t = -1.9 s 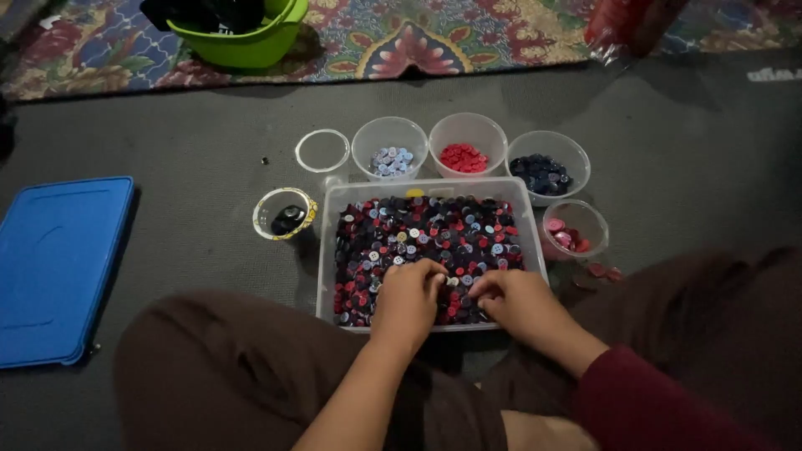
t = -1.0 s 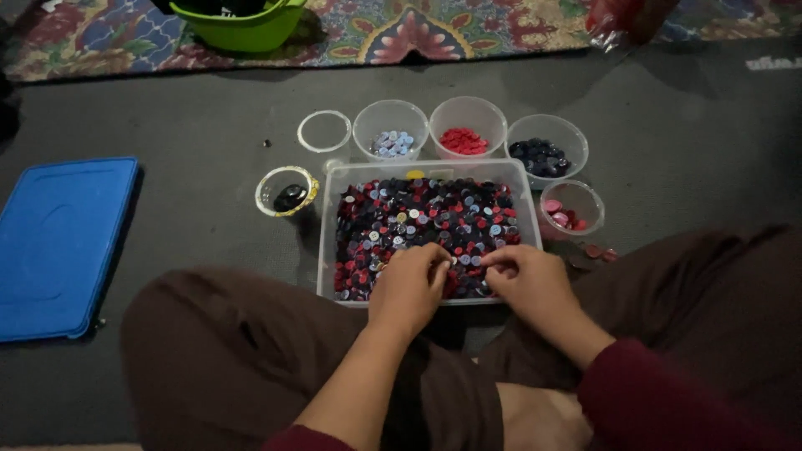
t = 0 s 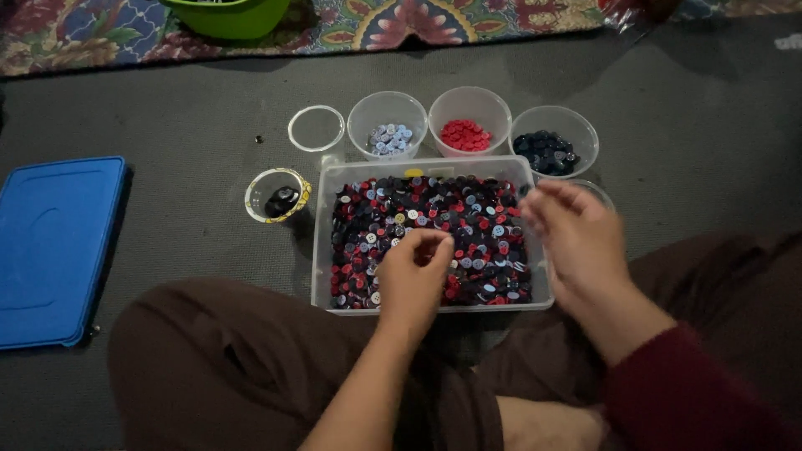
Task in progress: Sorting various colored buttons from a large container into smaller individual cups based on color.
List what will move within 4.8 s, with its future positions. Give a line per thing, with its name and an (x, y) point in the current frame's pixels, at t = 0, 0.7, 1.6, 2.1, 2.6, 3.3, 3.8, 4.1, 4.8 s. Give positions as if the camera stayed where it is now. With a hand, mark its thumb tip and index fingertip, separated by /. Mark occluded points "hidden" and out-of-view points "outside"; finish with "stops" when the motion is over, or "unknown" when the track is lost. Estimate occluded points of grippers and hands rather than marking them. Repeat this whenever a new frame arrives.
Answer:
left hand: (450, 247)/(451, 243) (510, 178)/(508, 174) (451, 277)/(446, 274) (449, 278)/(444, 279) (451, 282)/(449, 278) (440, 260)/(437, 250) (439, 259)/(438, 250) (434, 261)/(431, 252) (512, 200)/(508, 189)
right hand: (534, 192)/(541, 181) (490, 280)/(487, 255) (484, 291)/(478, 284) (488, 286)/(478, 278) (488, 279)/(486, 271) (504, 259)/(504, 241) (513, 224)/(513, 210) (566, 147)/(580, 123) (493, 254)/(477, 254)

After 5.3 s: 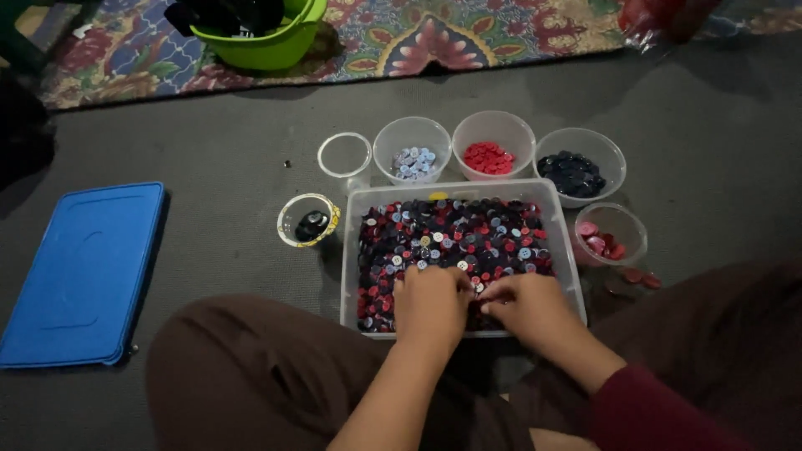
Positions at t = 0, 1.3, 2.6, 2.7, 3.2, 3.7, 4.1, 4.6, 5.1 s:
dark red button: hidden hidden hidden hidden hidden (475, 282) (489, 246) (480, 238) (472, 256)
left hand: (464, 295)/(465, 292) (468, 263)/(467, 256) (560, 152)/(542, 142) (535, 187)/(527, 181) (457, 303)/(455, 295) (466, 287)/(469, 282) (461, 266)/(463, 259) (465, 251)/(461, 245) (463, 262)/(461, 259)
right hand: (484, 316)/(485, 303) (507, 257)/(505, 255) (493, 303)/(490, 276) (496, 308)/(485, 278) (478, 315)/(471, 307) (483, 293)/(482, 285) (493, 254)/(494, 245) (487, 239)/(485, 234) (478, 263)/(480, 257)

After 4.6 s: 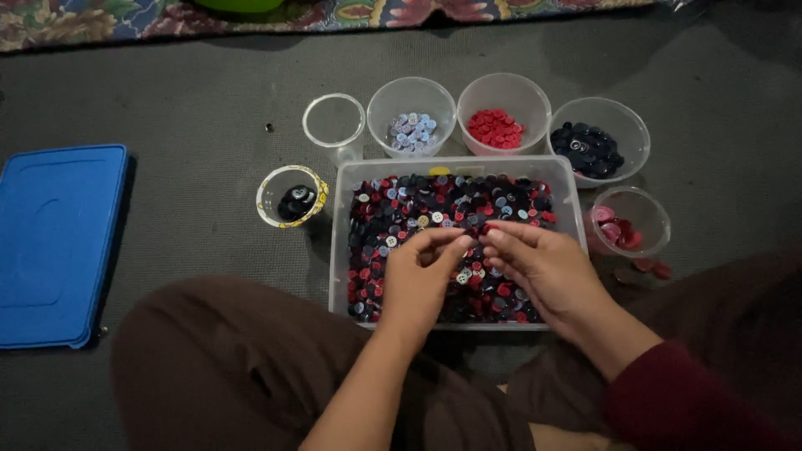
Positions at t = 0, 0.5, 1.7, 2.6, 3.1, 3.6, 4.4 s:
small clear cup of pink and red buttons: (628, 223) (628, 223) (628, 223) (628, 223) (628, 223) (636, 227) (674, 189)
dark button: (471, 233) (462, 248) (468, 257) hidden hidden hidden hidden
dark red button: (485, 229) (475, 248) (480, 259) hidden hidden hidden hidden
left hand: (468, 244)/(464, 236) (465, 255)/(462, 250) (467, 270)/(467, 263) (488, 245)/(479, 243) (528, 214)/(516, 203) (489, 254)/(486, 246) (489, 253)/(489, 246)
right hand: (494, 231)/(490, 224) (482, 256)/(483, 248) (487, 271)/(488, 265) (498, 282)/(496, 266) (504, 292)/(505, 289) (652, 158)/(659, 138) (570, 180)/(589, 174)

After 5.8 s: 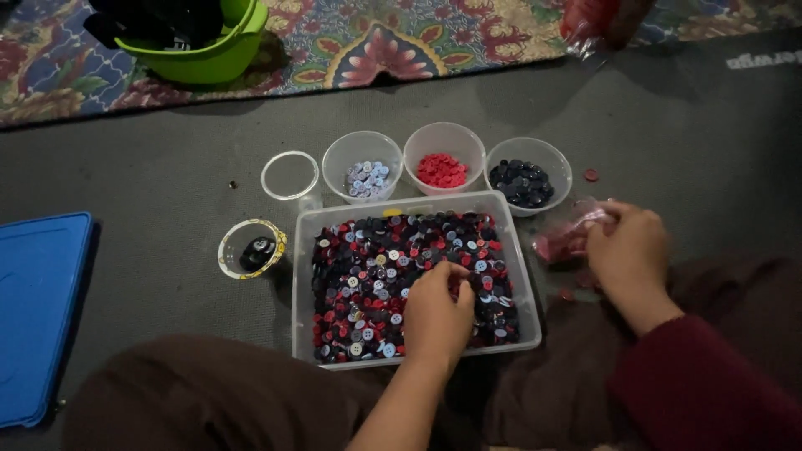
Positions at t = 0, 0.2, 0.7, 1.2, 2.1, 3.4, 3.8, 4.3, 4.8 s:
left hand: (463, 289)/(465, 283) (465, 293)/(467, 287) (454, 313)/(447, 300) (431, 317)/(432, 309) (426, 292)/(424, 283) (424, 289)/(422, 273) (418, 294)/(414, 286) (430, 287)/(419, 269) (429, 282)/(418, 268)
right hand: (590, 232)/(602, 214) (558, 248)/(557, 234) (479, 301)/(473, 277) (451, 322)/(445, 308) (465, 294)/(458, 283) (451, 286)/(445, 268) (450, 277)/(449, 265) (452, 175)/(465, 159) (436, 280)/(436, 263)

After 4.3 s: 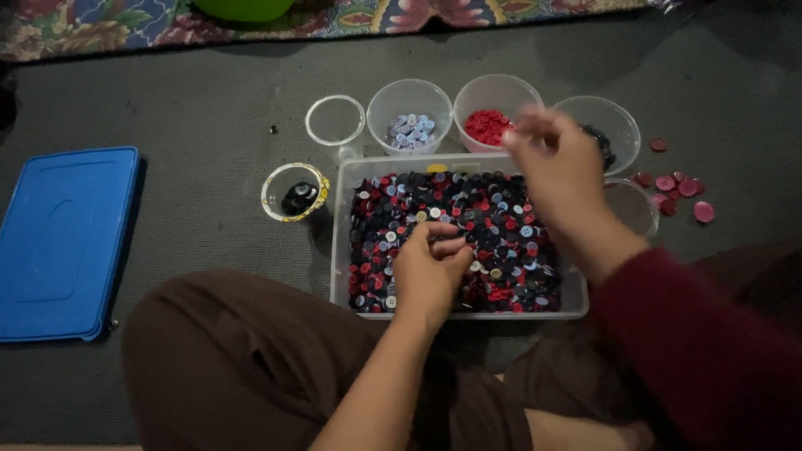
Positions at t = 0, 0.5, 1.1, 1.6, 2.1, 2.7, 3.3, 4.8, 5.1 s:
left hand: (468, 253)/(457, 234) (469, 247)/(457, 233) (451, 254)/(452, 248) (453, 278)/(412, 249) (460, 243)/(455, 234) (455, 242)/(460, 235) (461, 242)/(463, 228) (479, 271)/(470, 266) (477, 230)/(465, 230)
right hand: (503, 135)/(517, 120) (476, 246)/(476, 229) (505, 190)/(499, 188) (494, 278)/(492, 248) (491, 250)/(497, 244) (496, 238)/(489, 236) (479, 259)/(478, 236) (497, 127)/(509, 105) (506, 264)/(497, 250)

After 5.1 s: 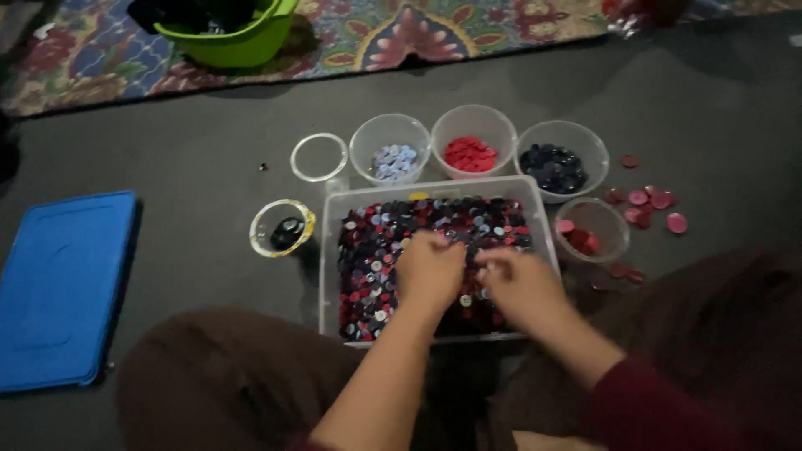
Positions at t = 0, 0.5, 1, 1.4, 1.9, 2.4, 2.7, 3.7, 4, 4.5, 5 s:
light blue button: hidden hidden hidden hidden (448, 266) (439, 264) (430, 263) hidden hidden hidden hidden
left hand: (457, 250)/(447, 251) (479, 250)/(464, 246) (449, 292)/(451, 284) (456, 292)/(455, 281) (447, 273)/(445, 262) (438, 271)/(437, 264) (427, 272)/(427, 263) (401, 165)/(387, 179) (441, 272)/(429, 267) (430, 268)/(429, 263) (432, 255)/(430, 247)
right hand: (487, 281)/(478, 268) (498, 313)/(491, 302) (467, 308)/(472, 293) (470, 292)/(474, 276) (468, 284)/(468, 274) (468, 287)/(464, 281) (469, 285)/(464, 276) (470, 260)/(470, 261) (480, 191)/(477, 210) (448, 290)/(451, 273) (443, 257)/(451, 241)

